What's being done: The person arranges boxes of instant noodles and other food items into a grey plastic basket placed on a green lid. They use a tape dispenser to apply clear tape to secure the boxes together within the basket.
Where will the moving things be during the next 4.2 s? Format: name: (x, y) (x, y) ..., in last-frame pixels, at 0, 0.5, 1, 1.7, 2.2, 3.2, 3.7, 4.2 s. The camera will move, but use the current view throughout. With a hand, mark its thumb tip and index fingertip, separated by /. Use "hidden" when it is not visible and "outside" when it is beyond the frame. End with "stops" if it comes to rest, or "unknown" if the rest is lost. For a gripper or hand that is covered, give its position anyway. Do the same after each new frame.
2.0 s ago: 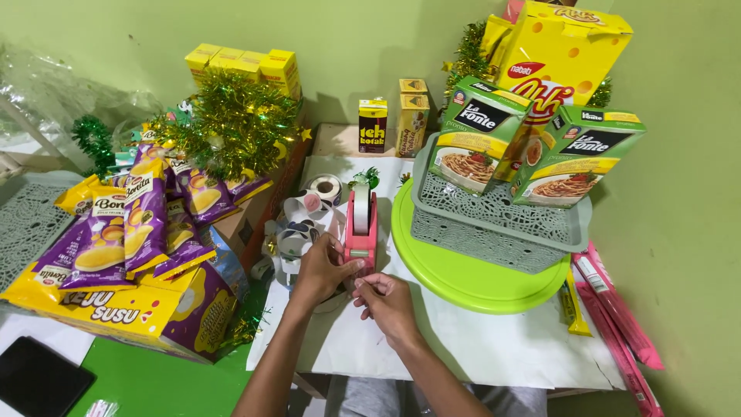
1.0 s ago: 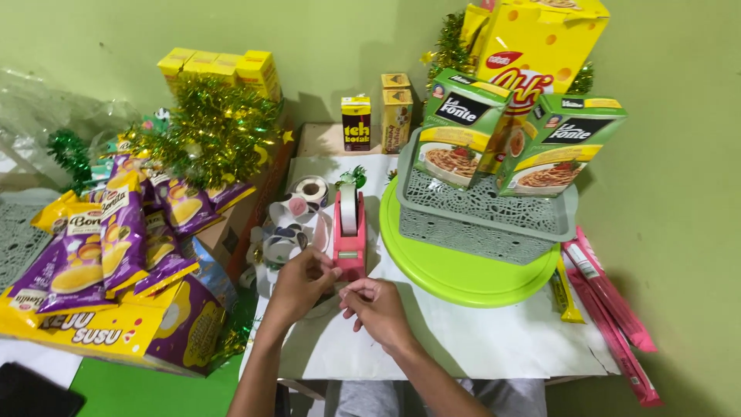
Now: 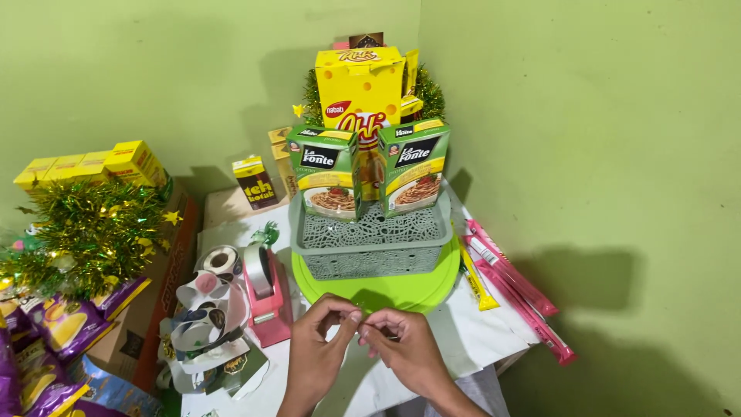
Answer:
strip of clear tape: (362, 321) (377, 305) (394, 304) (416, 258) (448, 244) (470, 244) (445, 241) (405, 245)
left hand: (358, 314)/(359, 316) (375, 294)/(376, 296) (394, 295)/(395, 294) (414, 263)/(412, 251) (435, 244)/(435, 223) (385, 273)/(369, 249) (348, 266)/(345, 245) (326, 270)/(330, 266)
right hand: (360, 332)/(357, 331) (374, 314)/(372, 311) (392, 315)/(393, 313) (422, 274)/(423, 242) (457, 252)/(454, 244) (479, 249)/(476, 244) (452, 242)/(447, 242) (411, 246)/(409, 249)

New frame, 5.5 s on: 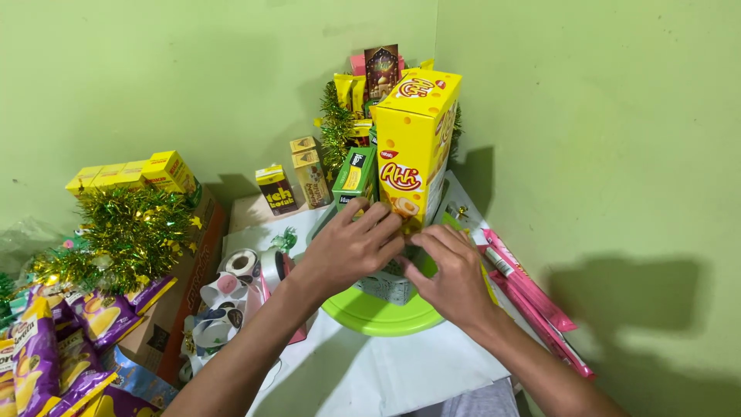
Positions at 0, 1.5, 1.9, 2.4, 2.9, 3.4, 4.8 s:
grey plastic basket with food boxes: (388, 255) (375, 251) stops
strip of clear tape: (406, 241) (381, 250) (382, 248) (380, 246) (377, 248) (376, 248) (378, 238)
left hand: (402, 228)/(393, 236) (343, 259)/(344, 244) (343, 260)/(341, 247) (344, 260)/(344, 246) (343, 262)/(342, 248) (340, 260)/(340, 247) (364, 254)/(342, 233)
right hand: (403, 257)/(411, 244) (394, 255)/(386, 245) (392, 256)/(388, 248) (389, 255)/(383, 245) (385, 256)/(378, 249) (384, 260)/(379, 249) (391, 249)/(380, 241)

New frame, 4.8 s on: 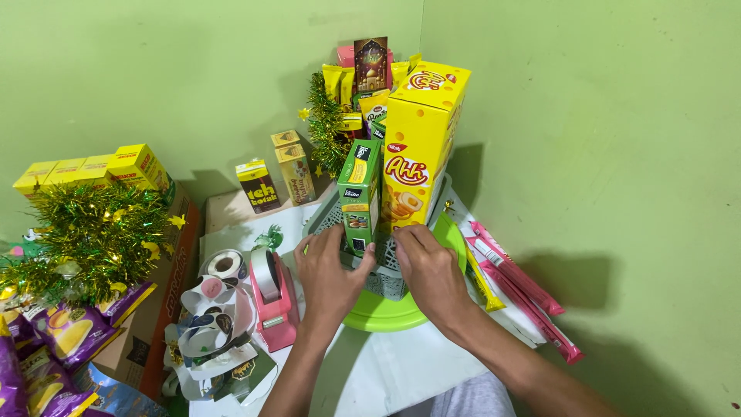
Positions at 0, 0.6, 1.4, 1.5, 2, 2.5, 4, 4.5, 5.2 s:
left hand: (371, 249)/(347, 229) (372, 249)/(347, 229) (358, 264)/(358, 258) (354, 260)/(357, 251) (359, 259)/(357, 250) (365, 259)/(364, 243) (371, 262)/(373, 236) (371, 264)/(379, 237) (372, 261)/(378, 238)

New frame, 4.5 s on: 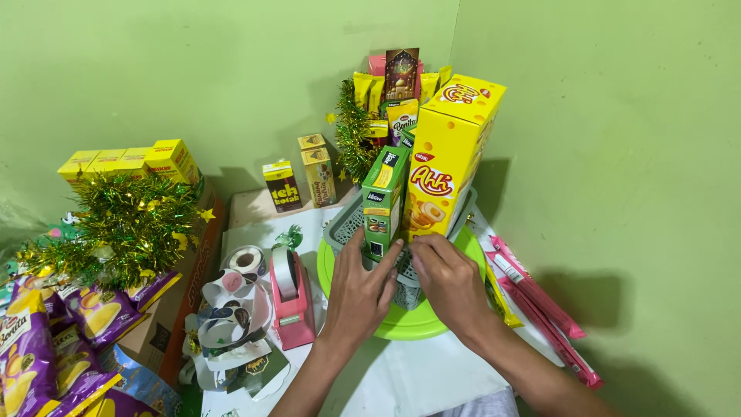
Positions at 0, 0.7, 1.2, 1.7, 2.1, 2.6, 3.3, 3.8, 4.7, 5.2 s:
left hand: (391, 270)/(400, 244) (392, 267)/(399, 245) (394, 267)/(401, 250) (393, 266)/(399, 253) (395, 267)/(399, 255) (393, 271)/(399, 261) (396, 273)/(398, 265) (393, 272)/(399, 260) (393, 275)/(399, 258) (377, 271)/(371, 250)
right hand: (419, 251)/(410, 248) (417, 259)/(412, 250) (419, 262)/(412, 261) (417, 266)/(412, 262) (424, 269)/(410, 265) (424, 271)/(407, 261) (423, 273)/(407, 263) (423, 274)/(403, 263) (416, 279)/(401, 270) (411, 287)/(397, 264)

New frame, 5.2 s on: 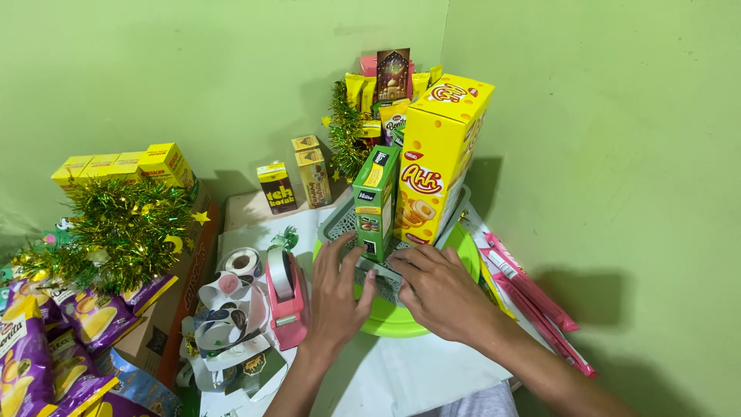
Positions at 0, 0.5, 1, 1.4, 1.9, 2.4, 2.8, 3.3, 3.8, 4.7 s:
strip of clear tape: hidden hidden hidden hidden hidden hidden hidden hidden (281, 307) (283, 326)
left hand: (369, 269)/(363, 248) (371, 270)/(365, 261) (371, 273)/(366, 262) (368, 277)/(366, 261) (381, 276)/(394, 271) (282, 307)/(284, 301) (278, 305)/(282, 321) (279, 305)/(284, 309) (281, 313)/(284, 321) (287, 335)/(290, 348)
right hand: (403, 284)/(389, 262) (398, 285)/(385, 266) (405, 286)/(389, 263) (416, 289)/(408, 268) (446, 273)/(436, 261) (392, 333)/(386, 309) (295, 347)/(299, 303) (294, 339)/(294, 311) (304, 338)/(298, 308) (295, 337)/(297, 311)

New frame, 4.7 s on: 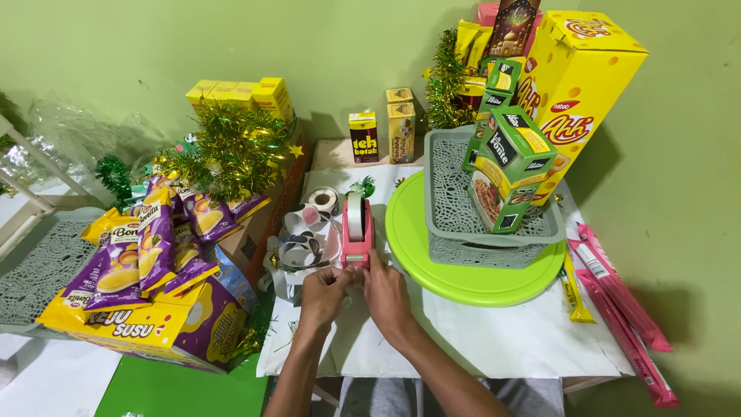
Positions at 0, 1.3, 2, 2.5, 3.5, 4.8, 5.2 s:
strip of clear tape: (353, 262) (357, 276) (355, 274) (348, 280) (484, 262) (509, 240) (510, 238)
left hand: (355, 270)/(356, 282) (355, 270)/(347, 277) (358, 267)/(337, 265) (348, 268)/(336, 269) (488, 259)/(482, 243) (481, 246)/(492, 239) (488, 250)/(498, 247)
right hand: (361, 275)/(367, 252) (357, 286)/(359, 285) (351, 286)/(349, 288) (345, 292)/(343, 294) (478, 275)/(475, 268) (538, 228)/(532, 225) (525, 228)/(526, 224)

